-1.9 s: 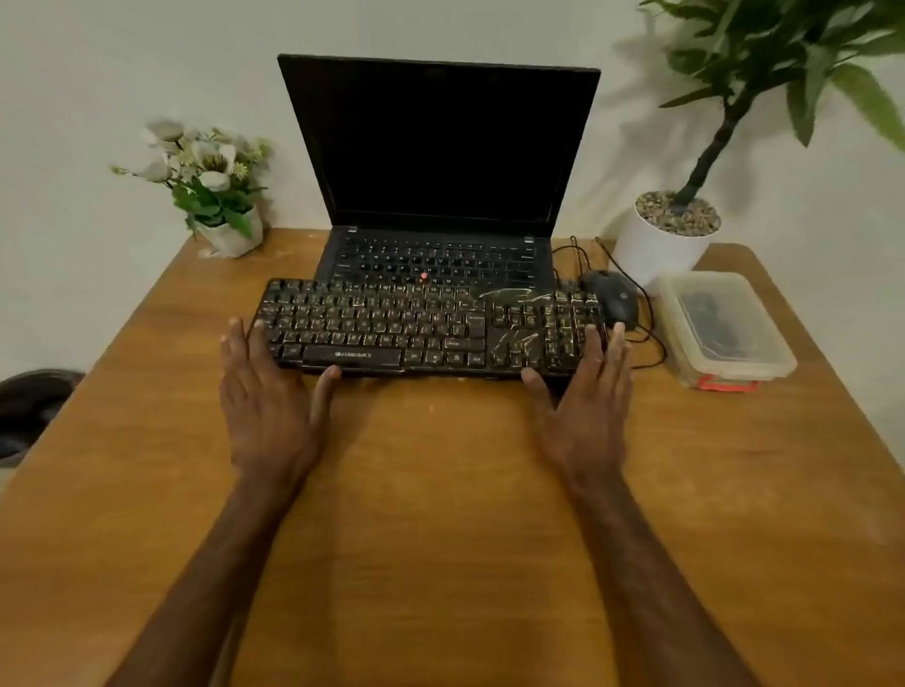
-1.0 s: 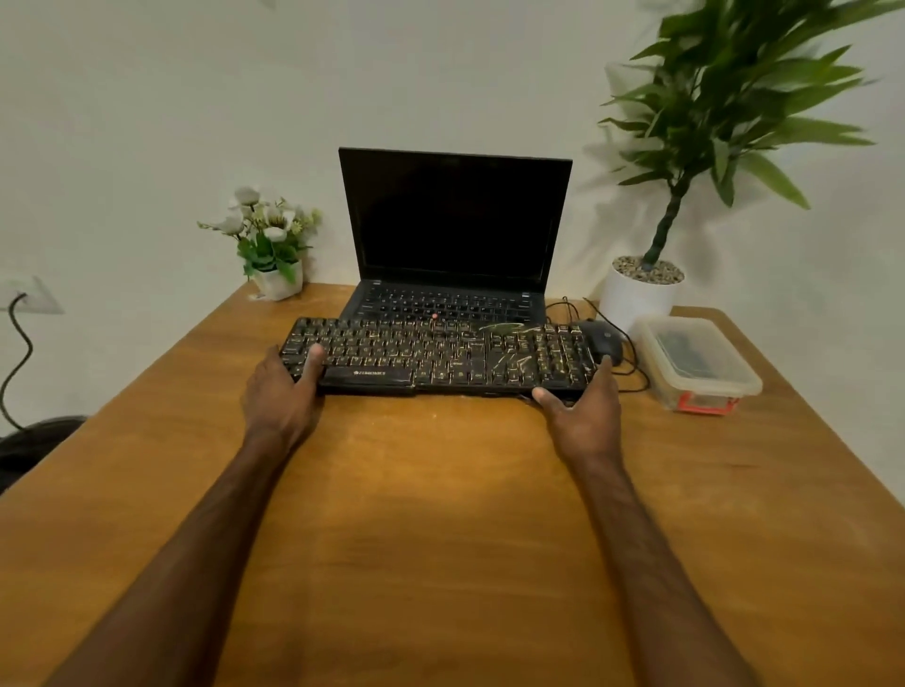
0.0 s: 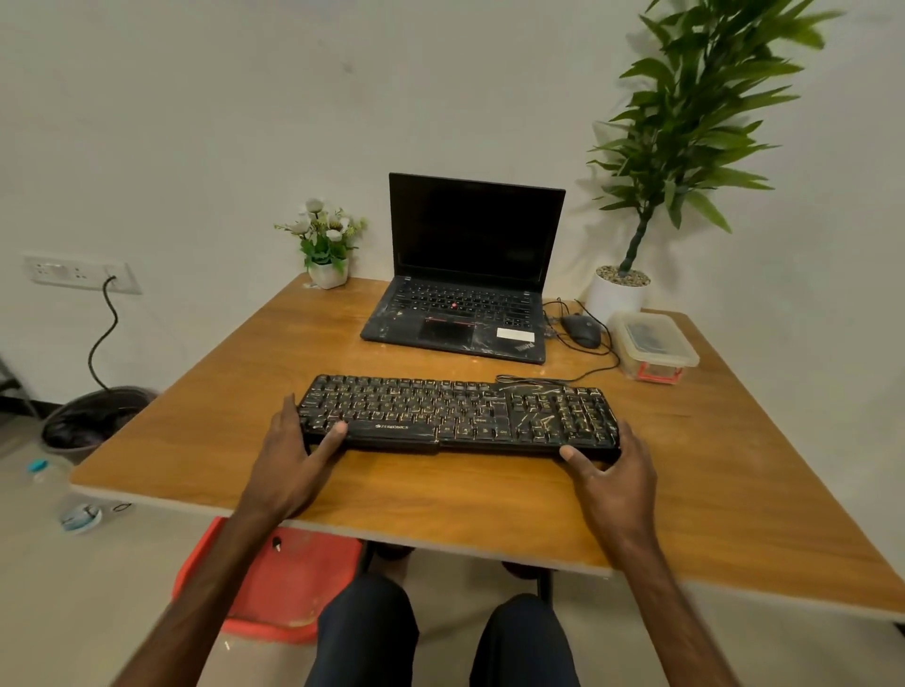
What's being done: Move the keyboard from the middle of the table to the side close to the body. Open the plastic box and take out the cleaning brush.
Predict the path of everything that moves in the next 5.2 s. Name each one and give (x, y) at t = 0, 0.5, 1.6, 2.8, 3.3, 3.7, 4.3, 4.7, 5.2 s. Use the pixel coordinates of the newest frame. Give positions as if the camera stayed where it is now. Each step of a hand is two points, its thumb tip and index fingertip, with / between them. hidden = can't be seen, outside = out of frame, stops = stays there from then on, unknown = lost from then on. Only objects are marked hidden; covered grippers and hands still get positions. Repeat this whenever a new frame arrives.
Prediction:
black external keyboard: (458, 414) (461, 422) (429, 426) stops
clear plastic box with hinged lid and red latches: (652, 347) (652, 347) (654, 350) (689, 453) (692, 448) (691, 459) stops
black retractable cleaning brush: hidden hidden hidden hidden hidden (681, 456) (681, 456) (666, 453) (687, 431)
left hand: (347, 425)/(290, 390) (376, 443)/(320, 399) (618, 482)/(610, 448) (668, 518)/(649, 446) (677, 514)/(643, 428) (686, 509)/(652, 427) (684, 513)/(654, 430) (683, 512)/(657, 430) (627, 454)/(623, 430)
right hand: (562, 447)/(611, 416) (585, 444)/(628, 426) (625, 378)/(645, 349) (652, 481)/(665, 459) (681, 457)/(680, 452) (882, 453)/(817, 449) (788, 456)/(811, 447) (652, 436)/(679, 424) (677, 414)/(696, 399)

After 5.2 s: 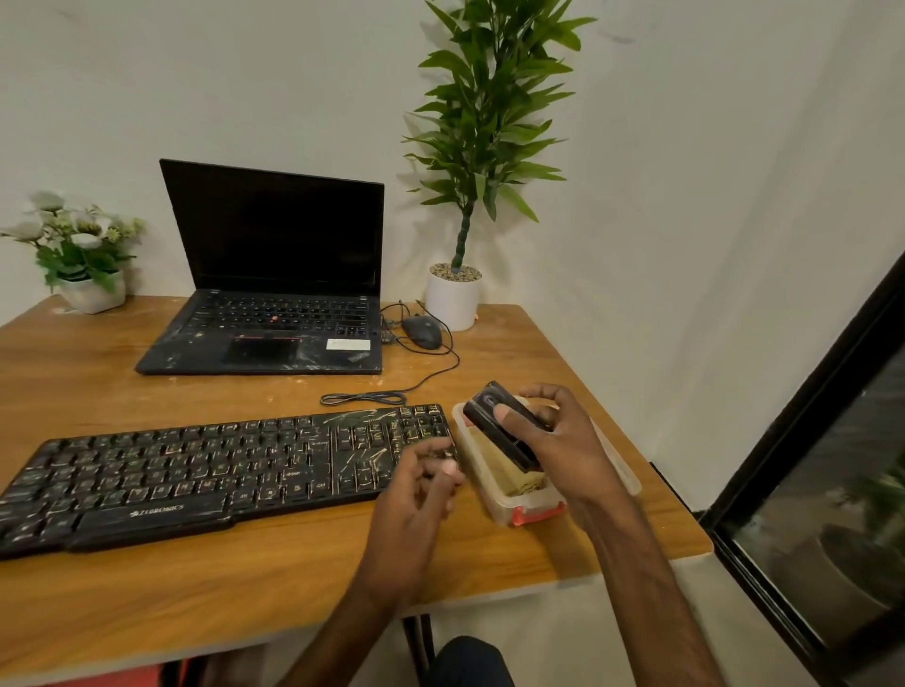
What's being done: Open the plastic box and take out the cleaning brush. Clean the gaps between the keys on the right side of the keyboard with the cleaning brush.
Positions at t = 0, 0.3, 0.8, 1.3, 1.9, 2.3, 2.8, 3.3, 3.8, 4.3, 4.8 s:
black external keyboard: (238, 472) (238, 472) (238, 472) (238, 472) (238, 472) (238, 472) (240, 470) (146, 507) (142, 519) (135, 521) (132, 523)
black retractable cleaning brush: (508, 426) (479, 466) (442, 454) (437, 461) (437, 460) (471, 445) (447, 480) (444, 483) (430, 520) (389, 571) (389, 562)
left hand: (453, 464)/(450, 436) (487, 508)/(448, 421) (464, 486)/(418, 437) (452, 493)/(417, 440) (451, 492)/(419, 440) (392, 503)/(365, 401) (383, 507)/(380, 387) (360, 566)/(347, 420) (384, 607)/(359, 436) (383, 611)/(355, 433) (382, 613)/(352, 441)
right hand: (499, 409)/(517, 390) (468, 459)/(470, 427) (449, 446)/(471, 409) (425, 467)/(463, 414) (423, 471)/(466, 415) (458, 451)/(507, 404) (432, 493)/(489, 433) (436, 499)/(483, 437) (422, 543)/(458, 476) (384, 600)/(391, 535) (389, 589)/(394, 524)

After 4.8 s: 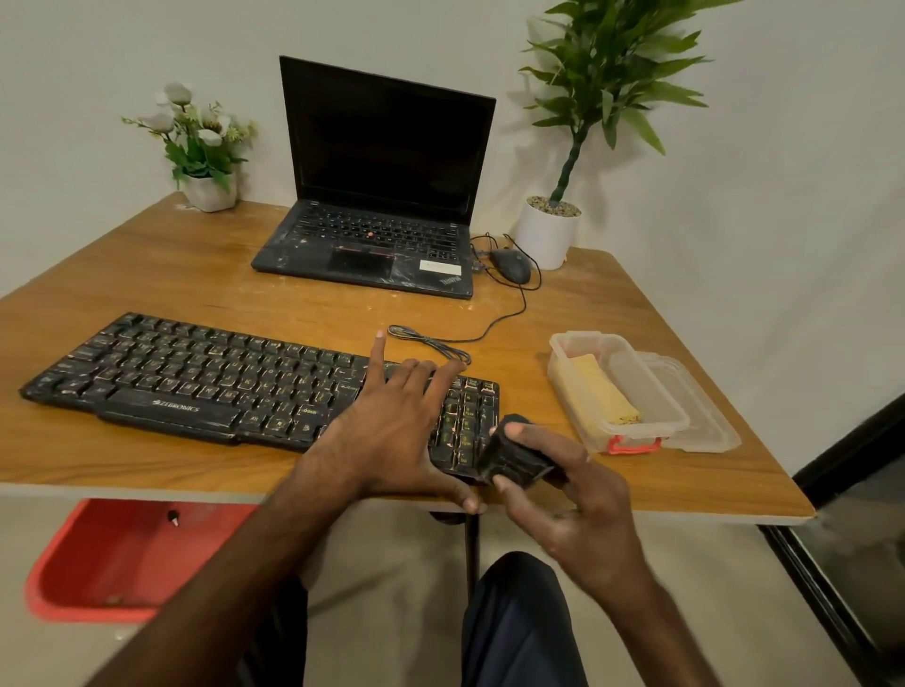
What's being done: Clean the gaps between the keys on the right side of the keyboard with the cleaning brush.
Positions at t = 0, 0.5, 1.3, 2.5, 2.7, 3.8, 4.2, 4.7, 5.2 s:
black retractable cleaning brush: (515, 453) (544, 412) (526, 404) (501, 382) (501, 380) (490, 381) (510, 363) (510, 386) (503, 394)
left hand: (484, 505)/(459, 352) (478, 488)/(456, 352) (454, 483)/(440, 363) (456, 482)/(441, 370) (456, 481)/(439, 370) (457, 477)/(438, 365) (457, 473)/(438, 366) stops
right hand: (500, 483)/(520, 421) (521, 442)/(552, 378) (504, 432)/(531, 368) (489, 408)/(497, 344) (488, 406)/(495, 344) (484, 405)/(474, 346) (494, 389)/(499, 330) (494, 415)/(506, 351) (489, 422)/(502, 356)

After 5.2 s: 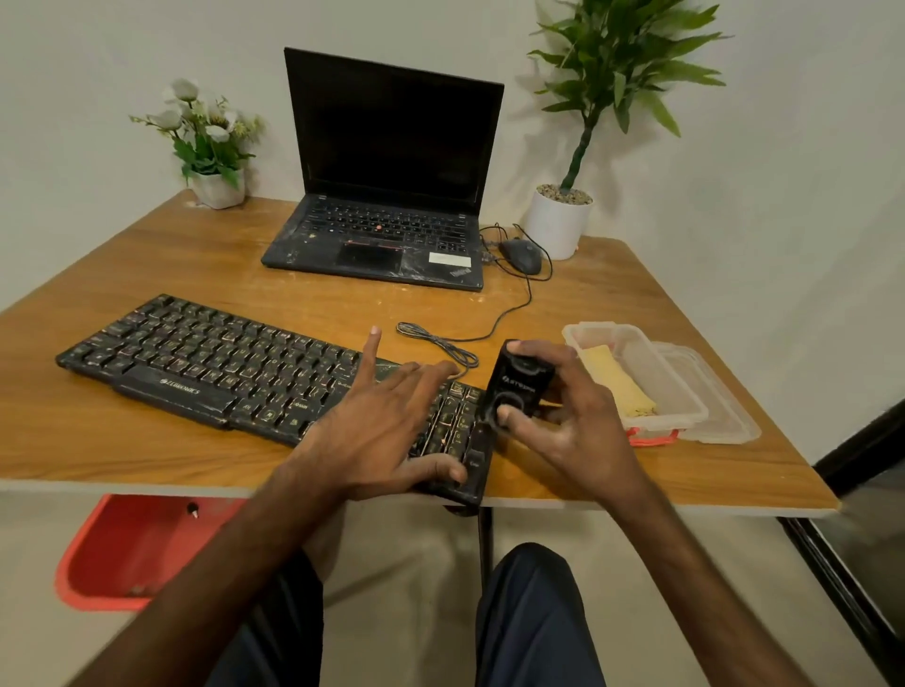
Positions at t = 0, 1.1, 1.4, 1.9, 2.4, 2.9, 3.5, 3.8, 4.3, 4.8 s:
black external keyboard: (276, 385) (277, 382) (276, 382) (276, 382) (278, 385) (279, 377) (287, 381) (270, 392) (261, 406) (263, 408)
black retractable cleaning brush: (516, 387) (515, 377) (514, 385) (511, 406) (520, 358) (518, 445) (513, 427) (507, 420) (508, 425) (514, 391)
left hand: (468, 461)/(451, 359) (470, 462)/(448, 357) (471, 460)/(451, 361) (471, 464)/(451, 362) (468, 464)/(449, 361) (469, 438)/(451, 348) (434, 475)/(430, 339) (451, 483)/(435, 339) (461, 473)/(433, 346) (461, 477)/(437, 356)
right hand: (502, 415)/(514, 348) (500, 401)/(517, 336) (500, 410)/(515, 347) (495, 439)/(504, 370) (502, 383)/(516, 322) (503, 478)/(520, 407) (497, 455)/(510, 388) (494, 450)/(501, 382) (494, 453)/(502, 383) (504, 419)/(506, 352)

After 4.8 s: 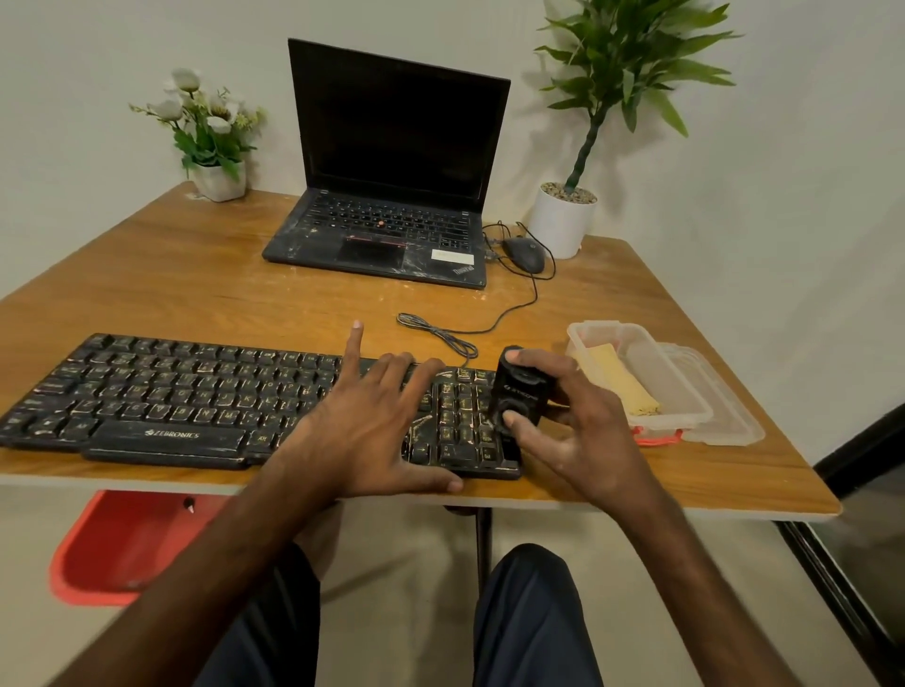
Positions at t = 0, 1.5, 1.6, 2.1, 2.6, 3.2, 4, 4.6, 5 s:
black retractable cleaning brush: (519, 391) (509, 384) (512, 401) (502, 388) (497, 362) (496, 355) (483, 376) (476, 377) (481, 350)
left hand: (463, 478)/(439, 354) (463, 477)/(438, 356) (463, 479)/(438, 356) (462, 480)/(437, 356) (456, 493)/(431, 365) (447, 507)/(425, 378) (448, 506)/(427, 374) (445, 508)/(430, 365) (447, 507)/(427, 363)
right hand: (507, 419)/(511, 352) (495, 414)/(500, 345) (506, 427)/(507, 356) (492, 417)/(491, 353) (486, 388)/(487, 325) (484, 376)/(489, 316) (478, 400)/(466, 339) (468, 400)/(468, 340) (469, 375)/(465, 314)

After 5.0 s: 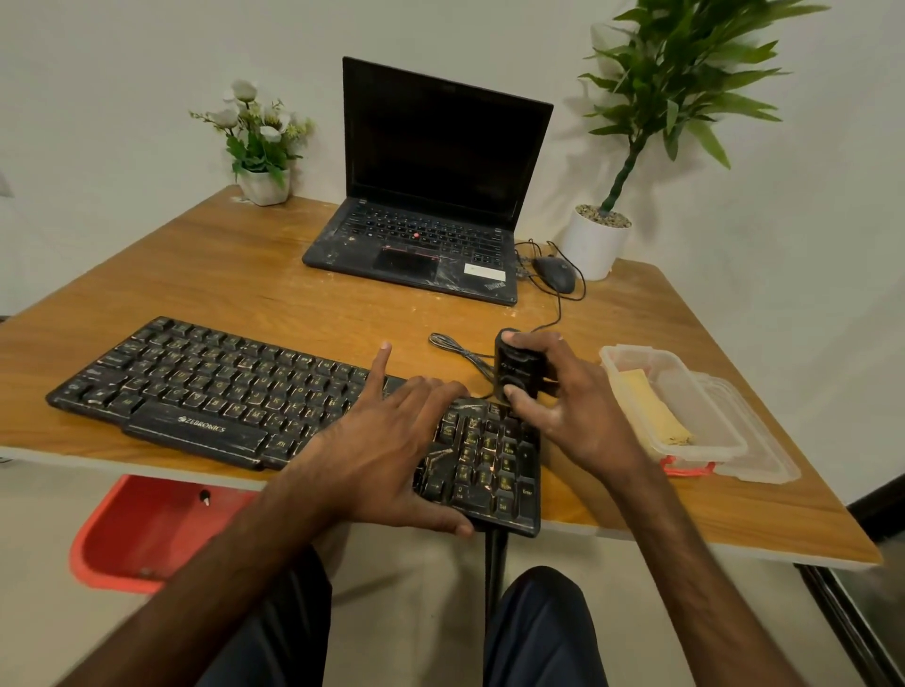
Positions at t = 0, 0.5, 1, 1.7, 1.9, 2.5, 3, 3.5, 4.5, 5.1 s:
black external keyboard: (296, 412) (295, 412) (295, 413) (295, 416) (296, 417) (295, 418) (292, 417) (292, 417) (318, 423) (316, 424)
black retractable cleaning brush: (519, 368) (518, 381) (544, 378) (543, 374) (526, 378) (507, 380) (549, 380) (536, 380) (484, 351) (477, 352)
left hand: (478, 523)/(462, 377) (478, 523)/(464, 376) (477, 522)/(463, 379) (481, 521)/(462, 379) (485, 522)/(464, 377) (486, 524)/(465, 376) (483, 522)/(461, 377) (485, 522)/(464, 378) (414, 492)/(411, 333) (421, 491)/(409, 338)
right hand: (504, 392)/(506, 332) (506, 401)/(512, 340) (528, 400)/(544, 343) (529, 395)/(557, 336) (512, 396)/(522, 336) (496, 402)/(499, 342) (529, 402)/(540, 342) (518, 400)/(533, 341) (469, 368)/(481, 310) (458, 369)/(468, 310)

